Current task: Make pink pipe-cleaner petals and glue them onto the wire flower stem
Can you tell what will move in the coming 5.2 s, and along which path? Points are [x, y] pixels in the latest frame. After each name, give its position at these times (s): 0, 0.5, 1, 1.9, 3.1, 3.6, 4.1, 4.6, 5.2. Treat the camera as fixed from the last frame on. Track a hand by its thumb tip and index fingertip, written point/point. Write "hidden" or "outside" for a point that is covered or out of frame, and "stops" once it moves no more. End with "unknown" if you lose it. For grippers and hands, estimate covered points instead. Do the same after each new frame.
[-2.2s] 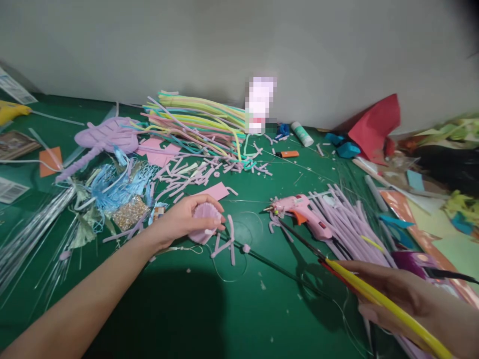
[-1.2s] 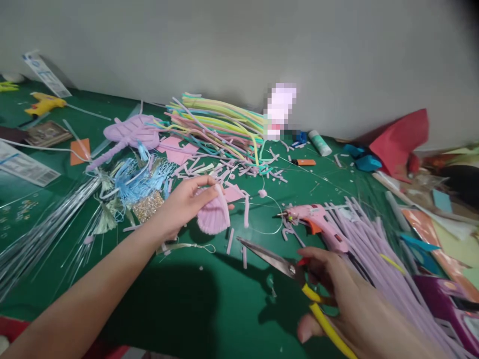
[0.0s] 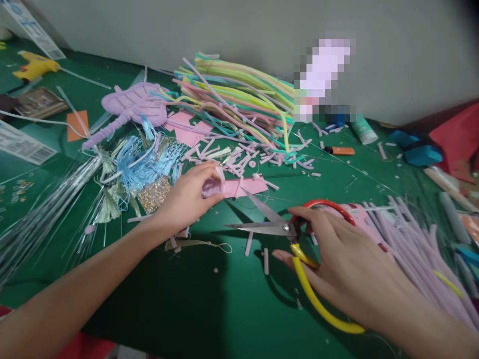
scissors with red and yellow handles: [293, 231] [290, 228] [280, 231] [277, 220] [281, 215] [289, 211] [299, 206] [325, 242] [330, 210]
pink pipe-cleaner petal piece on wire stem: [213, 185] [215, 184] [210, 183] [198, 181] [207, 194] [206, 196] [192, 175] [226, 188] [256, 239]
left hand: [224, 194]/[223, 186] [219, 191]/[221, 196] [217, 196]/[222, 163] [202, 157]/[204, 162] [208, 166]/[210, 172] [212, 167]/[210, 174] [192, 148]/[191, 156] [226, 186]/[219, 165] [260, 222]/[270, 193]
right hand: [284, 243]/[291, 215] [278, 241]/[288, 214] [266, 248]/[280, 211] [263, 241]/[276, 203] [296, 226]/[281, 202] unknown

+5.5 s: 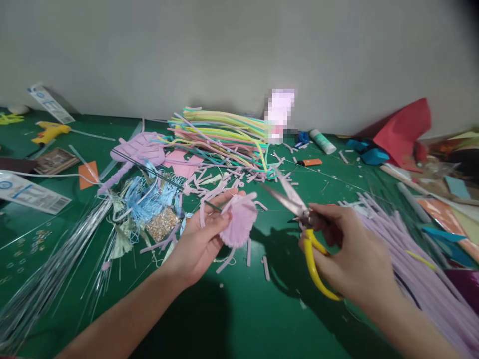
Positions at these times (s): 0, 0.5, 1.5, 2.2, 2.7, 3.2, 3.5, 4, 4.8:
scissors with red and yellow handles: [306, 219] [289, 226] [288, 223] [286, 224] [283, 257] [295, 280] stops
pink pipe-cleaner petal piece on wire stem: [238, 221] [246, 234] [247, 232] [246, 234] [247, 241] [254, 264] [253, 267] [252, 267] [252, 273]
left hand: [234, 212]/[235, 191] [245, 225]/[244, 200] [244, 224]/[242, 216] [244, 222]/[244, 207] [248, 234]/[248, 214] [260, 256]/[259, 244] [260, 258]/[258, 246] [260, 256]/[258, 248] [262, 263]/[257, 254]
right hand: [301, 231]/[308, 209] [300, 234]/[294, 213] [303, 222]/[293, 209] [286, 225]/[301, 224] [293, 271]/[298, 275] [262, 241]/[264, 250] [263, 244]/[267, 252] [266, 247]/[266, 250] [268, 259]/[273, 262]

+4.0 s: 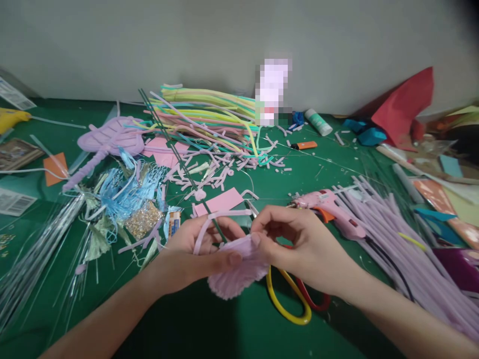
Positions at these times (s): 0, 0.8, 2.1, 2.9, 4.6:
scissors with red and yellow handles: [284, 276] [284, 276] [284, 276] [284, 276] [316, 257]
pink pipe-cleaner petal piece on wire stem: [237, 266] [238, 272] [237, 269] [248, 234] [232, 201]
left hand: [245, 254]/[243, 244] [248, 262]/[243, 250] [247, 261]/[241, 241] [231, 220]/[226, 222] [212, 200]/[211, 177]
right hand: [253, 242]/[253, 246] [256, 254]/[261, 258] [247, 241]/[253, 251] [260, 215]/[264, 225] [291, 312]/[302, 222]

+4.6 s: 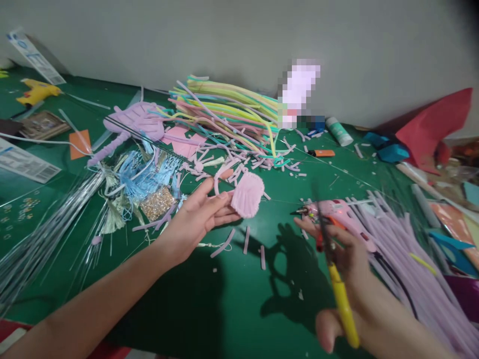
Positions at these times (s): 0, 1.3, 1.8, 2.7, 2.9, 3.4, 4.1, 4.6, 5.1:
scissors with red and yellow handles: [331, 259] [300, 246] [291, 245] [291, 234] [291, 234] [290, 236] [297, 265] [293, 267] [293, 267]
pink pipe-cleaner petal piece on wire stem: [247, 195] [254, 204] [254, 206] [252, 204] [252, 203] [253, 199] [251, 192] [275, 249] [269, 234]
left hand: [230, 192]/[228, 170] [233, 196]/[240, 182] [230, 198]/[239, 185] [229, 197]/[238, 187] [228, 195]/[237, 187] [231, 195]/[238, 187] [228, 187]/[234, 177] [253, 224]/[264, 216] [250, 228]/[247, 234]
right hand: [296, 308]/[315, 225] [308, 253]/[300, 229] [301, 251]/[293, 232] [311, 236]/[303, 233] [311, 238]/[304, 236] [300, 236]/[301, 237] [301, 282]/[300, 257] [293, 224]/[280, 230] [291, 224]/[285, 228]

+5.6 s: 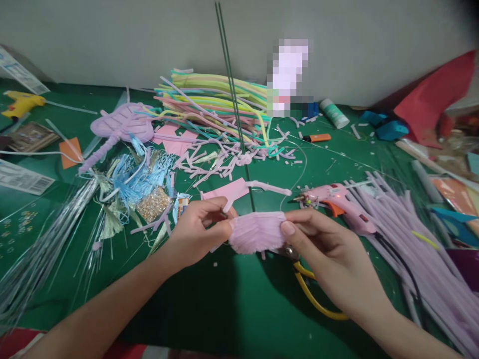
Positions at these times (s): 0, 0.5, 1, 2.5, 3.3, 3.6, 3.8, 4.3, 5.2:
pink pipe-cleaner petal piece on wire stem: [257, 231] [257, 232] [258, 231] [267, 222] [238, 192] [234, 197] [244, 202] [248, 203] [243, 208]
left hand: [236, 224]/[230, 232] [234, 220]/[228, 233] [244, 218]/[234, 228] [241, 199]/[246, 213] [223, 188]/[221, 188] [223, 187]/[220, 190] [233, 196]/[230, 197] [247, 224]/[245, 206] [253, 221]/[246, 214]
right hand: [278, 224]/[280, 231] [277, 226]/[276, 228] [274, 211]/[279, 225] [271, 197]/[269, 202] [262, 208]/[258, 183] [278, 183]/[257, 207] [254, 229]/[253, 226] [253, 236]/[253, 232] [264, 219]/[253, 221]

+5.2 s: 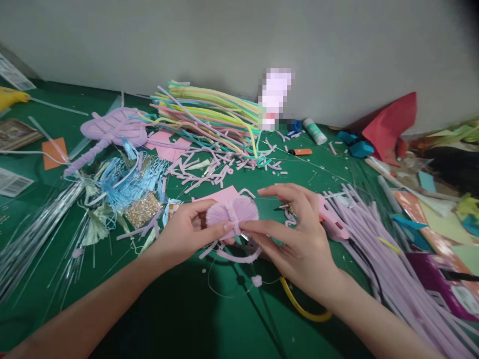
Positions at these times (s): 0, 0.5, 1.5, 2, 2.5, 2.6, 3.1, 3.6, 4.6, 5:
left hand: [242, 227]/[236, 220] [241, 225]/[235, 217] [235, 219]/[233, 211] [234, 219]/[233, 210] [235, 219]/[233, 209] [236, 221]/[233, 209] [238, 226]/[235, 209] [239, 224]/[234, 218] [239, 229]/[235, 223] [238, 225]/[235, 221]
right hand: [252, 225]/[242, 226] [315, 205]/[307, 217] [420, 197]/[431, 225] [322, 237]/[323, 256] [314, 212]/[304, 235] [311, 206]/[305, 235] [253, 220]/[251, 220] [295, 192]/[299, 206] [263, 211]/[255, 215] [302, 181]/[300, 206]

